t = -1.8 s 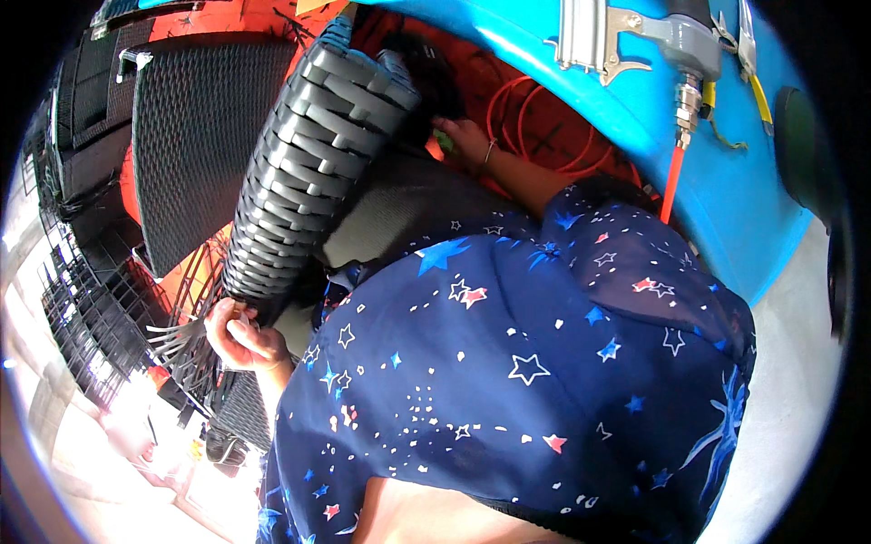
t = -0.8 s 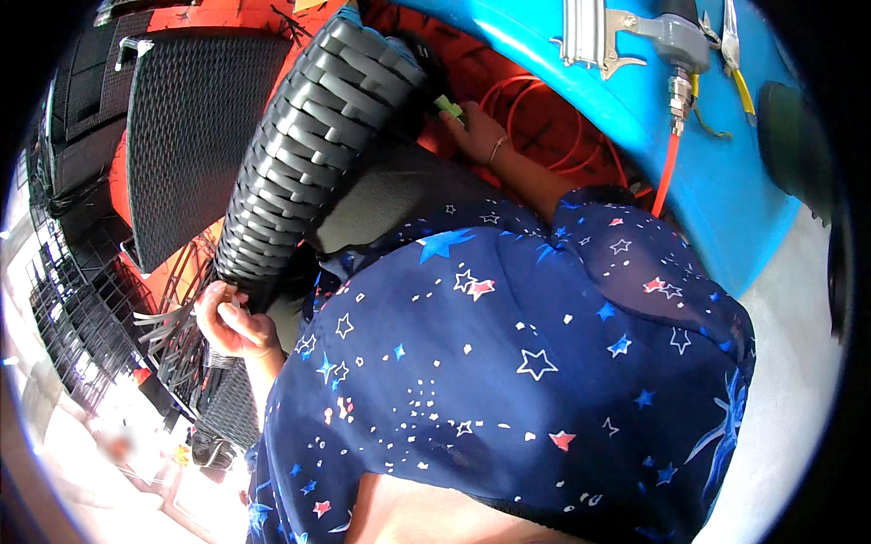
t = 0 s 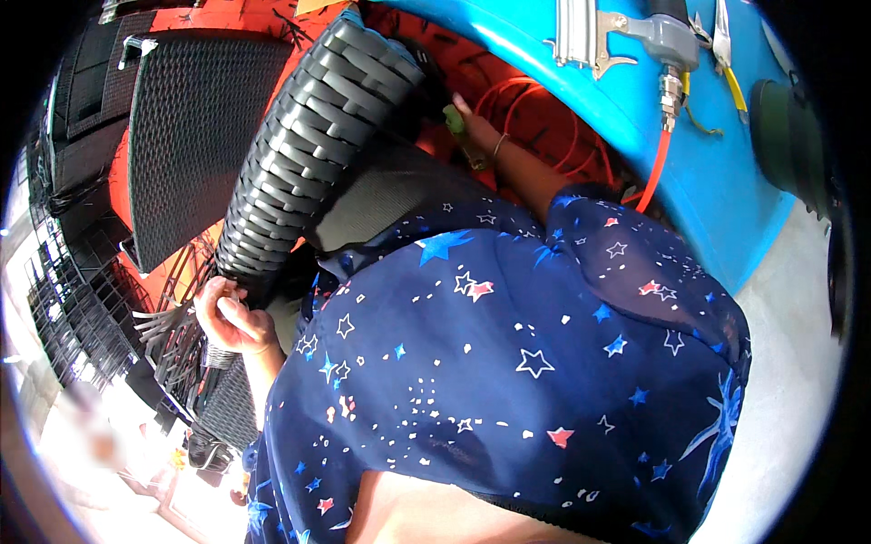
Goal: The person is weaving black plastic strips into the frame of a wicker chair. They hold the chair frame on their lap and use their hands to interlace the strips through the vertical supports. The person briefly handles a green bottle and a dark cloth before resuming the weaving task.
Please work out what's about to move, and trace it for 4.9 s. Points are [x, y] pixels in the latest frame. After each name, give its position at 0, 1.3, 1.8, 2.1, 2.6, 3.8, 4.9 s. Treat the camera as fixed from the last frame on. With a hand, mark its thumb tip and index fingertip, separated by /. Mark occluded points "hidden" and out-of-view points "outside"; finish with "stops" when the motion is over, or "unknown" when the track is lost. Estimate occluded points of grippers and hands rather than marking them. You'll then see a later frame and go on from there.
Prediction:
black woven wicker chair panel: [308, 150] [299, 145] [303, 151] [313, 166] [246, 199] [201, 264] [201, 264]
green spray bottle with clear cap: [463, 136] [459, 148] hidden hidden hidden [255, 306] [248, 328]
left hand: [222, 298]/[214, 280] [220, 293]/[212, 275] [220, 307]/[211, 288] [227, 323]/[217, 301] [241, 257]/[237, 250] [229, 334]/[186, 308] [212, 365]/[200, 343]
right hand: [445, 103]/[444, 127] [448, 123]/[452, 145] [419, 29]/[431, 33] [424, 36]/[436, 38] [444, 112]/[452, 109] [262, 287]/[255, 272] [279, 323]/[271, 272]

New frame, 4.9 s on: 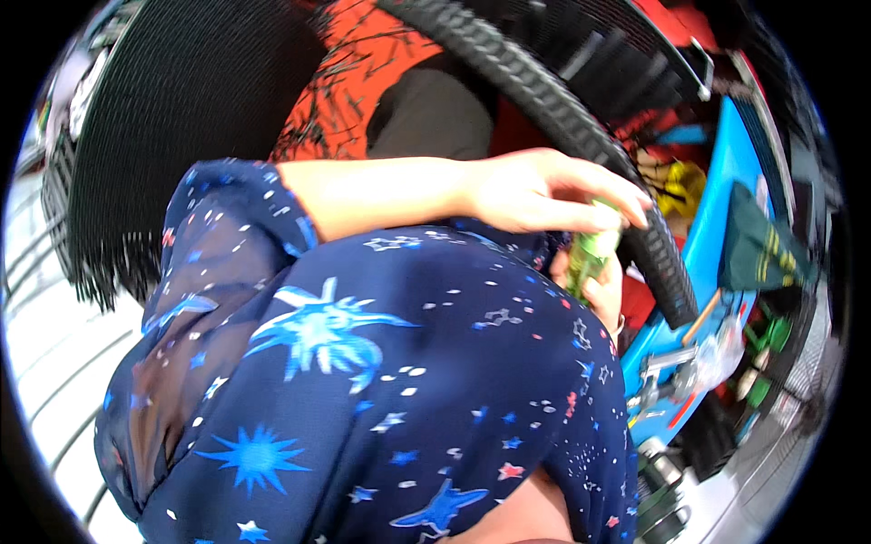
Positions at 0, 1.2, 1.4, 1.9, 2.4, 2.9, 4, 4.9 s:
green spray bottle with clear cap: [592, 252] [590, 212] [595, 206] [593, 214] [590, 213] [577, 208] [568, 170] [557, 122]
dark green cloth bag with yellow print: [762, 249] [762, 249] [762, 249] [762, 249] [762, 249] [762, 249] [762, 249] [828, 237]
left hand: [605, 221]/[630, 223] [600, 132]/[612, 123] [608, 140]/[623, 124] [597, 153]/[620, 135] [598, 155]/[618, 133] [584, 194]/[600, 143] [562, 230]/[605, 183] [561, 191]/[598, 128]
right hand: [582, 280]/[571, 226] [612, 207]/[571, 191] [600, 215]/[591, 177] [586, 229]/[584, 193] [594, 224]/[578, 192] [557, 242]/[562, 200] [747, 223]/[767, 204] unknown

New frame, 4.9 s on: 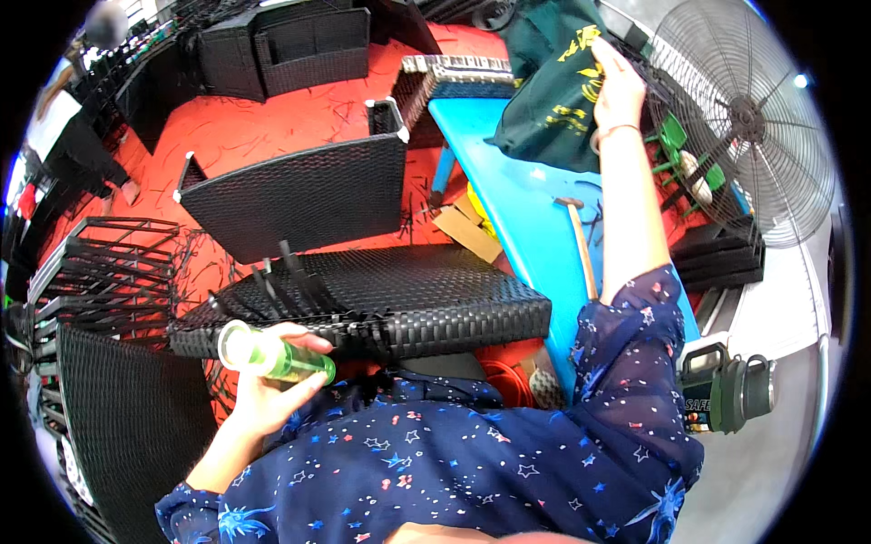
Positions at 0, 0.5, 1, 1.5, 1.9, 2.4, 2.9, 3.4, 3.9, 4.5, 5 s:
black woven wicker chair panel: [374, 306] [374, 306] [374, 306] [374, 306] [374, 306] [374, 306] [374, 306] [374, 306] [374, 306] [374, 306] [303, 329]
green spray bottle with clear cap: [276, 356] [113, 328] [166, 382] [201, 400] [136, 380] [223, 323] hidden hidden hidden hidden hidden
dark green cloth bag with yellow print: [555, 88] [252, 318] [213, 376] [266, 363] [233, 371] [241, 387] [200, 390] [148, 441] [57, 441] [79, 489] hidden
left hand: [319, 383]/[300, 331] [185, 403]/[139, 255] [215, 429]/[191, 356] [264, 460]/[241, 391] [157, 407]/[144, 348] [258, 364]/[235, 311] [195, 396]/[113, 327] [234, 358]/[226, 338] unknown
right hand: [590, 45]/[592, 37] outside [244, 286]/[253, 241] [280, 351]/[310, 304] [321, 329]/[337, 316] [309, 354]/[331, 339] [330, 366]/[361, 347] [254, 389]/[246, 342] [359, 253]/[347, 253] [377, 254]/[373, 248] [394, 314]/[393, 305]

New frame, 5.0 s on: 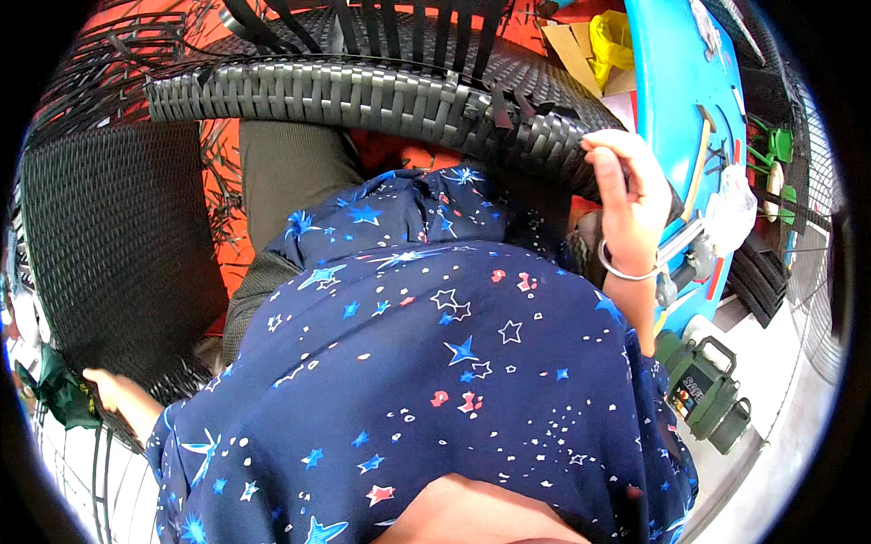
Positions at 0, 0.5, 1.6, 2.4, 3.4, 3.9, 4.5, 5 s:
black woven wicker chair panel: [422, 102] [435, 101] [402, 111] [520, 145] [491, 142] [445, 140] [442, 143] [459, 155]
dark green cloth bag with yellow print: [63, 388] [87, 415] stops
long metal scissors: [678, 302] [678, 302] [678, 302] [678, 302] [739, 259] [762, 239] [561, 158] [602, 165]
left hand: [104, 388]/[115, 399] [378, 124]/[389, 75] [407, 202]/[441, 167] [436, 168]/[465, 145] [417, 169]/[454, 151] [413, 138]/[426, 105] [418, 152]/[434, 119] [403, 168]/[419, 127]
right hand: [586, 152]/[589, 140] [504, 150]/[522, 103] [547, 307]/[525, 242] [596, 187]/[617, 159] [671, 299]/[668, 315] [750, 252]/[746, 244] [627, 179]/[612, 153] [646, 188]/[635, 167]

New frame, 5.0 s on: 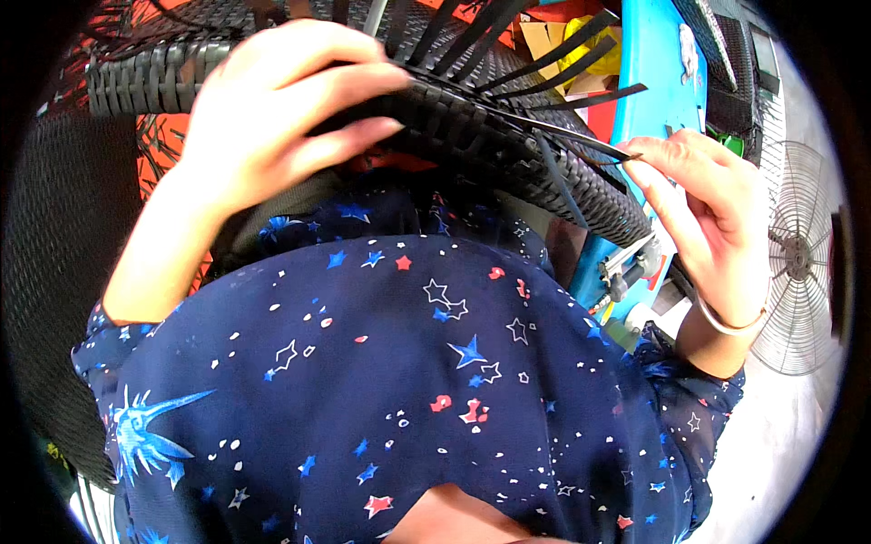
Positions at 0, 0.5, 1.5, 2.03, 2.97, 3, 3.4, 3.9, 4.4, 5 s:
black woven wicker chair panel: [422, 109] [428, 100] [406, 110] [409, 122] [394, 116] [395, 119] [406, 119] [412, 120] [387, 116] [406, 110]
long metal scissors: [585, 140] [576, 122] [592, 124] [588, 139] [562, 163] [561, 161] [559, 97] [544, 132] [509, 133] [512, 145]
left hand: [353, 120]/[380, 70] [175, 84]/[204, 18] [255, 114]/[333, 30] [261, 126]/[341, 54] [278, 116]/[353, 53] [281, 116]/[355, 55] [285, 118]/[354, 60] [292, 120]/[355, 63] [288, 122]/[341, 66] [290, 113]/[348, 59]
right hand: [638, 171]/[630, 146] [623, 149]/[623, 129] [652, 142]/[627, 116] [638, 156]/[616, 131] [597, 203]/[582, 170] [595, 200]/[581, 168] [602, 104]/[594, 101] [580, 151]/[573, 129] [544, 162]/[536, 140] [547, 199]/[535, 158]

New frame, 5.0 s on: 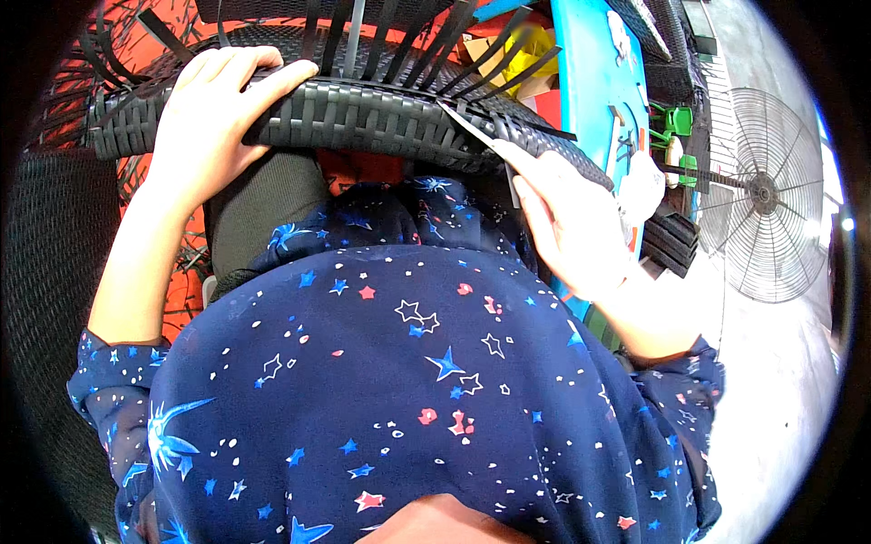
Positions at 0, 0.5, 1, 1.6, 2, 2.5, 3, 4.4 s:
black woven wicker chair panel: [367, 112] [382, 104] [400, 104] [400, 112] [387, 115] [405, 126] [394, 136] [378, 119]
long metal scissors: [479, 136] [458, 101] [523, 129] [496, 107] [541, 99] [523, 135] [510, 136] [516, 76]
left hand: [249, 126]/[305, 63] [253, 117]/[308, 54] [259, 109]/[310, 48] [272, 133]/[306, 51] [341, 133]/[364, 81] [384, 113]/[390, 86] [404, 99]/[395, 83] [220, 150]/[231, 68]
right hand: [521, 187]/[505, 147] [480, 163]/[477, 122] [566, 172]/[550, 143] [532, 159]/[519, 124] [583, 180]/[570, 138] [593, 182]/[562, 148] [577, 151]/[543, 132] [567, 67]/[533, 70]

